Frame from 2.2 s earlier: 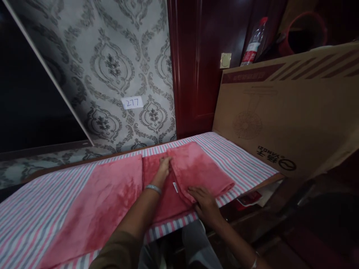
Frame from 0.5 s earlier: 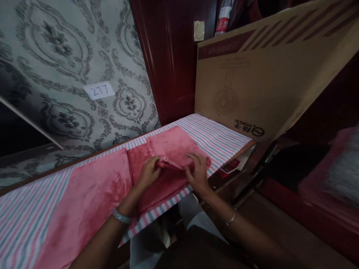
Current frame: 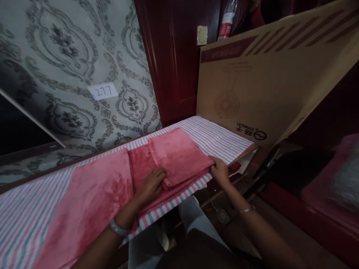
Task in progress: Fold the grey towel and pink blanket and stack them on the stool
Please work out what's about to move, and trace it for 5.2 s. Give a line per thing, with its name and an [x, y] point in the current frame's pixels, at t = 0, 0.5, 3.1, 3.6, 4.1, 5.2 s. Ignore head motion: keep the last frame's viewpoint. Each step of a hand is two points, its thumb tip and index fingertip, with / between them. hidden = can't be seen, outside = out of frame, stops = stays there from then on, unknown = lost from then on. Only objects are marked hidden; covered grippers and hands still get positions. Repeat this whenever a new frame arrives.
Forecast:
left hand: [160, 183]/[168, 178] [165, 180]/[172, 174] [150, 139]/[149, 140] [150, 140]/[150, 140] [150, 141]/[147, 137] [188, 142]/[184, 136]
right hand: [212, 165]/[206, 156] [212, 165]/[210, 155] [174, 180]/[168, 179] [168, 194]/[162, 182] [162, 191]/[158, 185] [184, 169]/[186, 155]

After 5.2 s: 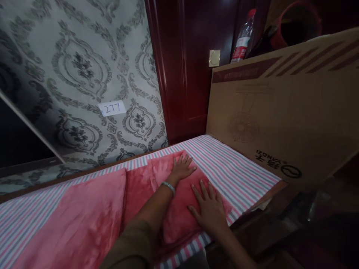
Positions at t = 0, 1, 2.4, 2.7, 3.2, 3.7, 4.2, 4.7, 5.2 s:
pink fleece blanket: [143, 203] [140, 214] [139, 216] [140, 214] [135, 215] [133, 215] [136, 215] [135, 215] [132, 220]
left hand: [197, 168]/[193, 159] [150, 189]/[149, 174] [139, 193]/[135, 179] [152, 171]/[145, 165] [149, 173]/[148, 165] [148, 174]/[147, 164] [169, 177]/[163, 164] [171, 182]/[165, 170] [171, 189]/[167, 176]
right hand: [190, 205]/[192, 186] [194, 207]/[196, 188] [168, 237]/[160, 208] [171, 235]/[159, 213] [158, 237]/[147, 223] [157, 238]/[143, 220] [177, 209]/[178, 187] [170, 217]/[172, 195] [173, 227]/[169, 215]

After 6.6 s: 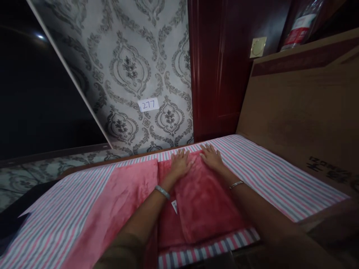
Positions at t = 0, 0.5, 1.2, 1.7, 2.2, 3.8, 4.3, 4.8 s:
pink fleece blanket: [167, 199] [169, 200] [169, 202] [170, 200] [175, 200] [174, 199] [169, 205] [205, 186]
left hand: [192, 163]/[188, 153] [189, 166]/[183, 159] [162, 227]/[157, 215] [150, 225]/[155, 213] [161, 221]/[164, 214] [112, 200]/[107, 195] unknown
right hand: [201, 154]/[201, 147] [201, 160]/[203, 154] [179, 163]/[177, 155] [154, 179]/[155, 166] [161, 176]/[160, 167] [146, 253]/[149, 219] [150, 231]/[152, 202] [225, 178]/[204, 175]

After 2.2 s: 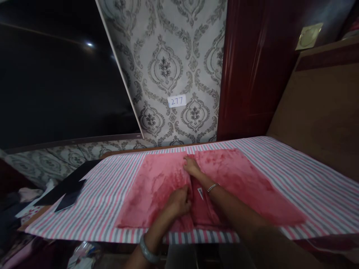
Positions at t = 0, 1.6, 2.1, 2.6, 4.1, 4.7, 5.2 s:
pink fleece blanket: [199, 187] [198, 186] [196, 187] [233, 176] [239, 180] stops
left hand: [188, 200]/[190, 195] [145, 177]/[140, 174] unknown
right hand: [185, 165]/[184, 157] [175, 221]/[176, 197] [181, 204]/[181, 183] [257, 170]/[232, 167] [292, 188]/[286, 176] [293, 192]/[288, 178] [287, 183]/[285, 173]

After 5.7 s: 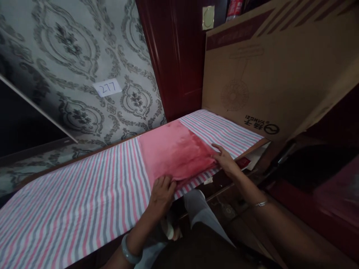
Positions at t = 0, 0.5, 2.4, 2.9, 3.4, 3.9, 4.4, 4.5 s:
pink fleece blanket: [176, 153] [173, 153] [181, 162] [180, 158] [154, 140] [133, 157] [149, 173] [150, 174]
left hand: [171, 188]/[176, 184] [176, 179]/[180, 164] [180, 128]/[178, 127] [178, 119]/[176, 121] [107, 85]/[107, 87] [55, 122]/[61, 124] [98, 214]/[107, 210] [104, 221]/[113, 215]
right hand: [210, 156]/[210, 145] [200, 150]/[199, 136] [201, 154]/[203, 148] [200, 154]/[199, 150] [187, 132]/[188, 126] [159, 118]/[159, 112] [188, 178]/[177, 176] [190, 184]/[178, 181]

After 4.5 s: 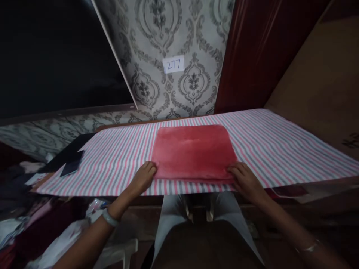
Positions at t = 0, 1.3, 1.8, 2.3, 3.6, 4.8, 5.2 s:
left hand: [150, 174]/[157, 173] [190, 149]/[188, 137] [188, 147]/[186, 137] [177, 134]/[174, 129] [187, 148]/[185, 138] [158, 150]/[153, 146] [165, 154]/[159, 146]
right hand: [235, 179]/[223, 171] [193, 145]/[195, 134] [192, 139]/[193, 133] [202, 133]/[205, 129] [192, 148]/[194, 138] [227, 150]/[228, 144] [227, 146]/[231, 136]

